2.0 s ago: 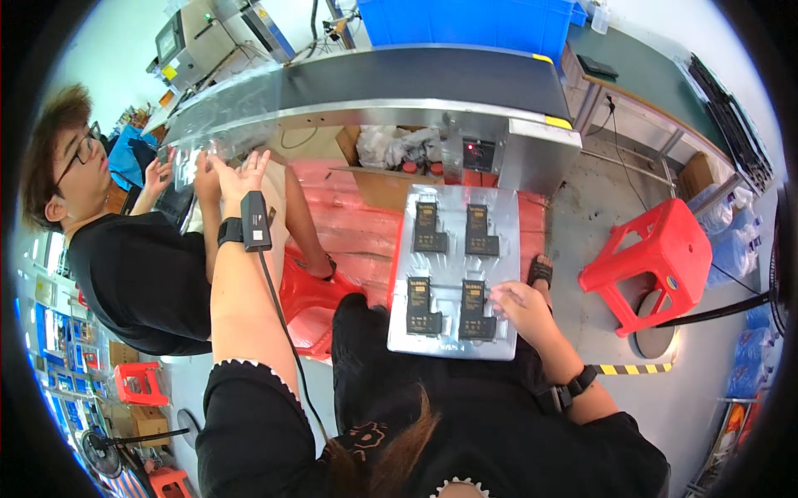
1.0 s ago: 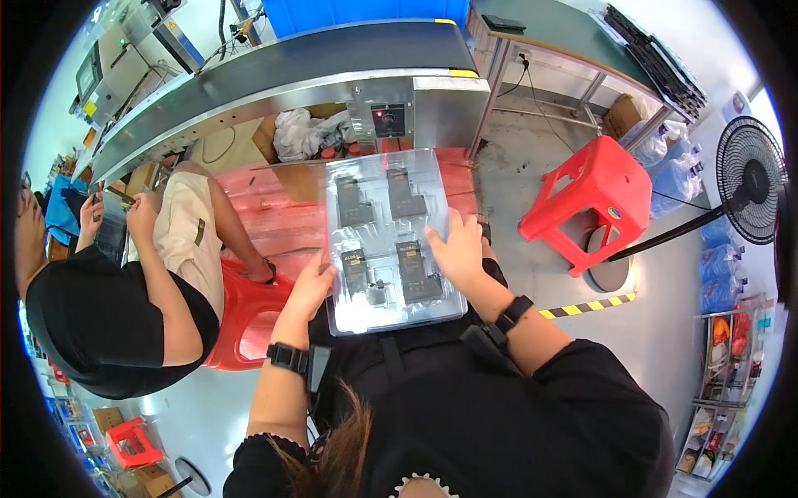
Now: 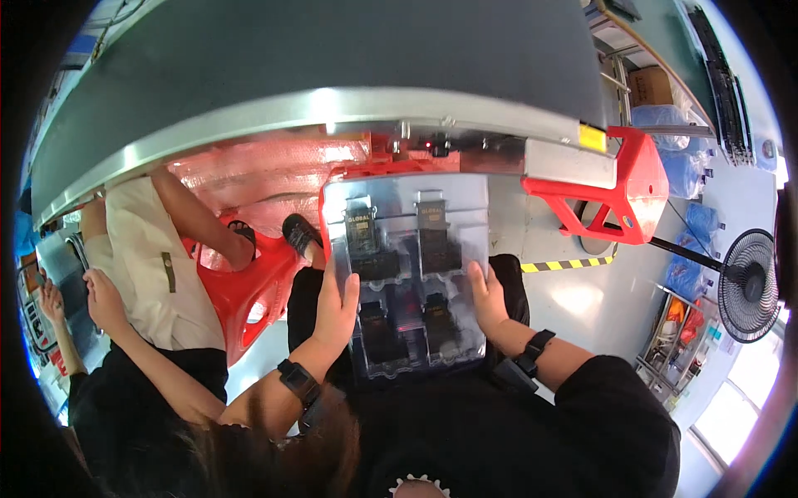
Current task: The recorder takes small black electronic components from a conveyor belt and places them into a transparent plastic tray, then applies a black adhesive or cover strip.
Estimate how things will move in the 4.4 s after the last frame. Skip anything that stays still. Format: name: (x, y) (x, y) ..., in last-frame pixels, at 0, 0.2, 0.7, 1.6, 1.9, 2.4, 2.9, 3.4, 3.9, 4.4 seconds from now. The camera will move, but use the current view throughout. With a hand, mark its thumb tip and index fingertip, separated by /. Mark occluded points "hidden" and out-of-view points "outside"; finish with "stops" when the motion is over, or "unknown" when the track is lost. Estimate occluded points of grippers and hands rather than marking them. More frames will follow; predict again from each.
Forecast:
clear plastic tray: (409, 274) (393, 267) (380, 241) (388, 257) (396, 254) stops
left hand: (354, 279)/(340, 253) (334, 266)/(323, 244) (310, 242)/(304, 228) (339, 283)/(321, 262) outside/(414, 460) outside outside outside unknown
right hand: (473, 264)/(470, 260) (453, 268)/(453, 265) (434, 236)/(436, 225) (428, 311)/(436, 274) outside/(532, 485) outside outside outside outside outside

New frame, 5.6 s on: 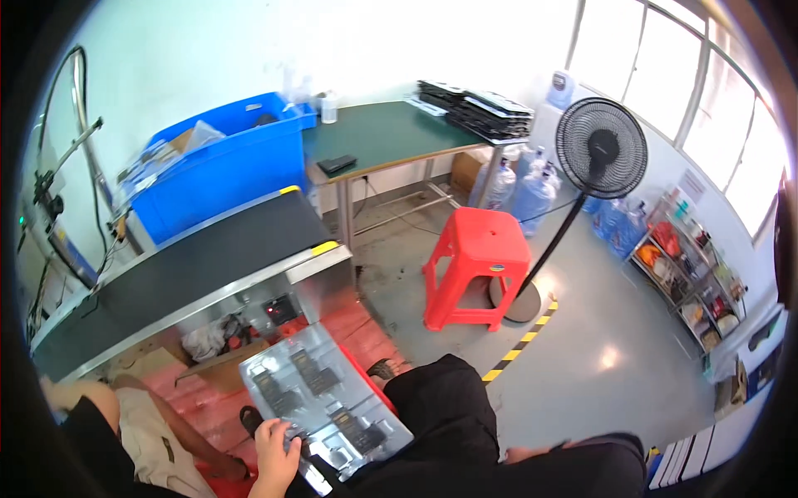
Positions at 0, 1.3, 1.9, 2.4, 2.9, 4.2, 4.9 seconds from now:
black L-shaped battery: (85, 306) (85, 306) (85, 306) (219, 231) (246, 216) (305, 364) (314, 366)
black L-shaped battery: hidden (77, 317) (77, 317) (113, 284) hidden (265, 380) (273, 386)
left hand: (303, 444)/(293, 427) (329, 411)/(315, 386) (181, 324)/(178, 313) (112, 282)/(101, 284) (141, 266)/(134, 267) (305, 397)/(277, 379) (301, 409)/(280, 384)
right hand: (497, 454)/(498, 454) (560, 449)/(556, 440) (337, 219)/(331, 206) (254, 233)/(249, 215) (284, 216)/(286, 210) (322, 400)/(315, 374) (308, 118)/(306, 110)

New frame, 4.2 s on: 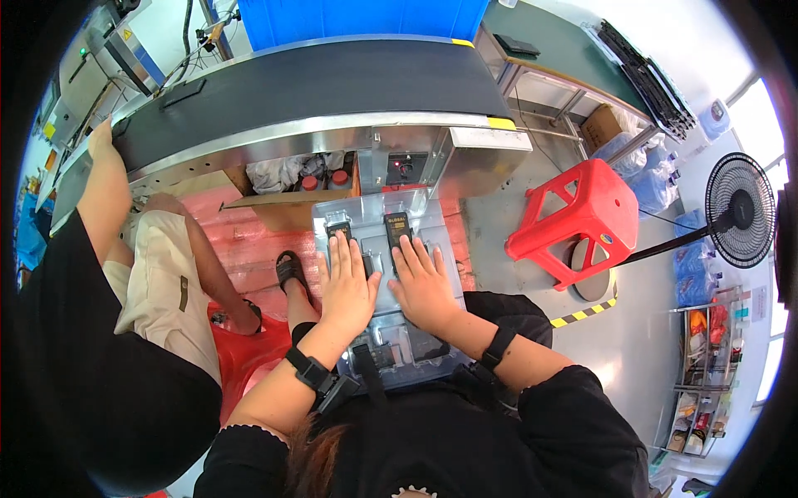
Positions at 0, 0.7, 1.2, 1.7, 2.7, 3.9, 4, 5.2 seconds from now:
clear plastic tray: hidden hidden (322, 112) (322, 112) (322, 112) (322, 112) (322, 112) (375, 329)
black L-shaped battery: (399, 237) (410, 249) stops
black L-shaped battery: (182, 92) (182, 92) (290, 53) (354, 43) (425, 331) (422, 343) stops
black L-shaped battery: (121, 126) (121, 126) (121, 126) (248, 72) (349, 338) (369, 339) (369, 340) (358, 347)
left hand: (374, 273)/(350, 241) (362, 284)/(351, 248) (309, 209)/(291, 163) (254, 61)/(231, 67) (341, 305)/(335, 307) (353, 304)/(336, 281) (351, 296)/(332, 272) (280, 271)/(289, 269)
right hand: (393, 283)/(398, 251) outside (313, 64)/(318, 48) (370, 60)/(373, 57) (411, 307)/(403, 294) (421, 373)/(418, 347) (423, 372)/(418, 349) (451, 299)/(440, 294)

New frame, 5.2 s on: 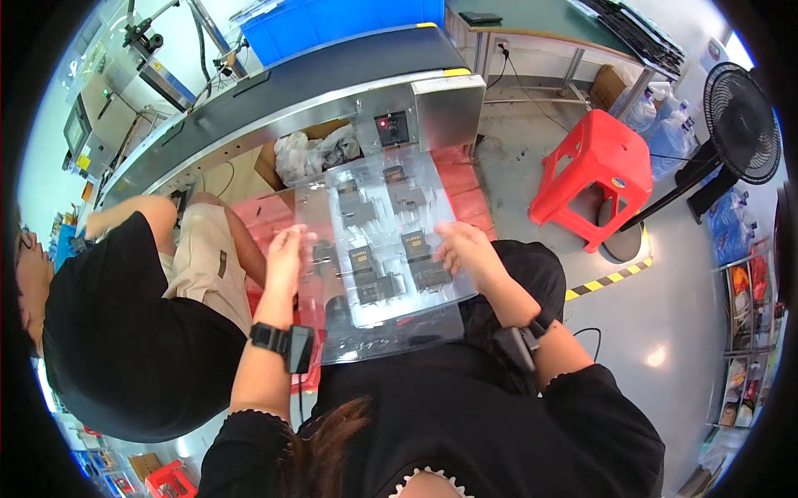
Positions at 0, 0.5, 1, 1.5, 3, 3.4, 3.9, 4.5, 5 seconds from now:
clear plastic tray: (378, 264) (396, 232) (397, 247) (391, 237) (391, 237) (389, 241) (402, 244) (399, 238) (399, 238)
black L-shaped battery: (252, 82) (252, 82) (252, 82) (252, 82) (395, 190) (403, 195) stops
black L-shaped battery: (172, 132) (172, 132) (172, 132) (172, 132) (350, 198) (354, 206) stops
black L-shaped battery: hidden hidden hidden (183, 102) (183, 102) (183, 102) (183, 102) (183, 102) (396, 26)
black L-shaped battery: hidden hidden hidden hidden (195, 93) (195, 93) (195, 93) (195, 93) (305, 55)
left hand: (299, 227)/(307, 228) (337, 219)/(335, 214) (344, 232)/(342, 225) (297, 99)/(294, 98) (359, 208)/(347, 182) (350, 224)/(333, 206) (355, 229)/(345, 222) (299, 124)/(268, 107) (318, 56)/(296, 59)
right hand: (446, 232)/(440, 233) (441, 221)/(442, 215) (451, 251)/(449, 245) (428, 32)/(426, 15) (407, 241)/(406, 208) (433, 240)/(455, 213) (612, 203)/(604, 179) outside (436, 48)/(440, 43)

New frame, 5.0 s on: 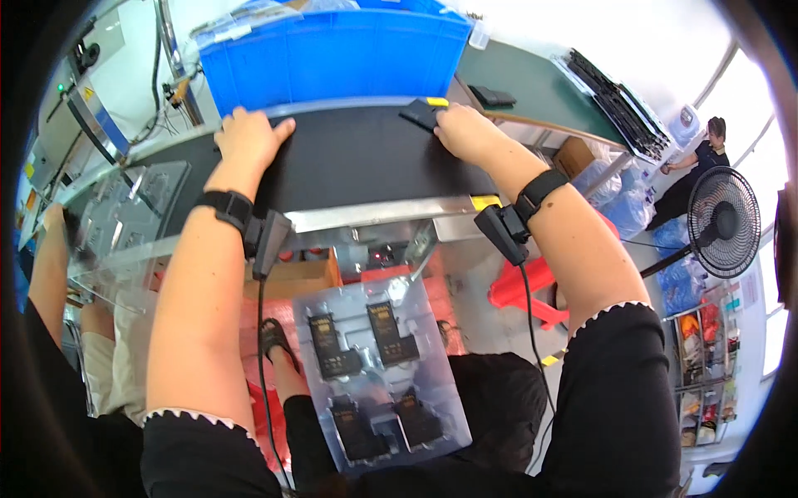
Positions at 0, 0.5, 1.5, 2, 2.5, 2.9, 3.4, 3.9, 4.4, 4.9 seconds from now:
clear plastic tray: (125, 224) (125, 224) (125, 224) (342, 177) (391, 324) (376, 367) (374, 364) (377, 376) stops
black L-shaped battery: (420, 116) (489, 208) (416, 418) (423, 429) stops
black L-shaped battery: (273, 124) (288, 167) (367, 433) (365, 444) stops
black L-shaped battery: hidden hidden hidden (102, 427) (102, 427) (102, 427) (102, 427) (102, 427) (102, 427) (456, 130)
black L-shaped battery: hidden hidden hidden hidden (96, 207) (96, 207) (96, 207) (96, 207) (264, 127) (285, 191)
left hand: (288, 121)/(258, 117) (271, 116)/(273, 108) (364, 435)/(351, 402) (339, 314)/(306, 278) (282, 282)/(295, 291) (311, 364)/(299, 355) (304, 361)/(319, 366) (302, 371)/(303, 372) (273, 117)/(255, 116) (314, 130)/(302, 132)
right hand: (440, 133)/(444, 125) (489, 193)/(484, 186) (420, 447)/(411, 419) (415, 450)/(412, 422) (450, 412)/(436, 398) (431, 357)/(451, 344) (420, 346)/(422, 337) (424, 354)/(431, 343) (461, 106)/(456, 75) (452, 132)/(452, 128)

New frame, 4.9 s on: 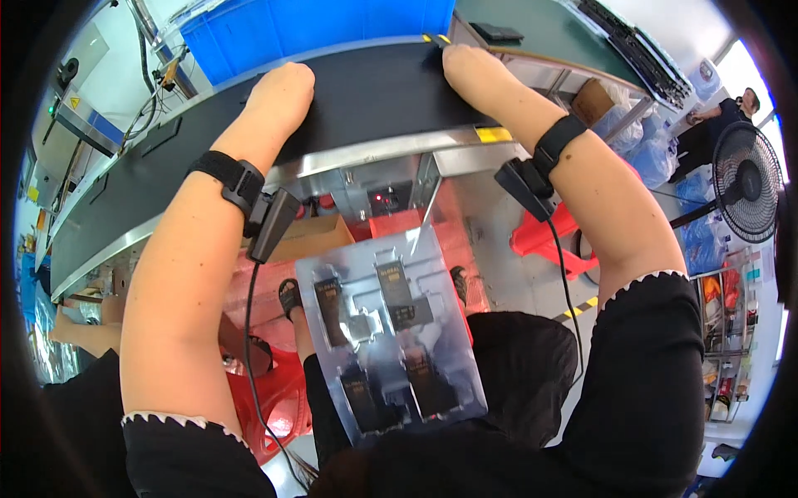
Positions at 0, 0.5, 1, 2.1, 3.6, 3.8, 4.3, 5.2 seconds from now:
clear plastic tray: hidden hidden (309, 219) (309, 219) (309, 219) (309, 219) (329, 142) (391, 331)
black L-shaped battery: (440, 47) (407, 226) (406, 295) stops
black L-shaped battery: (277, 144) (321, 234) (347, 313) stops
black L-shaped battery: (161, 136) (161, 136) (161, 136) (371, 86) (437, 390) stops
black L-shaped battery: (98, 188) (98, 188) (98, 188) (248, 86) (371, 397) stops
left hand: (304, 81)/(293, 85) (280, 197)/(281, 193) (359, 317)/(339, 275) (276, 74)/(241, 77) (326, 334)/(288, 296) (336, 353)/(291, 316) (347, 356)/(296, 326) (327, 364)/(316, 342)
right hand: (455, 70)/(455, 66) (434, 188)/(414, 176) (406, 195)/(381, 167) (402, 95)/(406, 86) (531, 413)/(527, 386) (688, 479)/(709, 432) (466, 180)/(454, 130) (446, 310)/(447, 296)

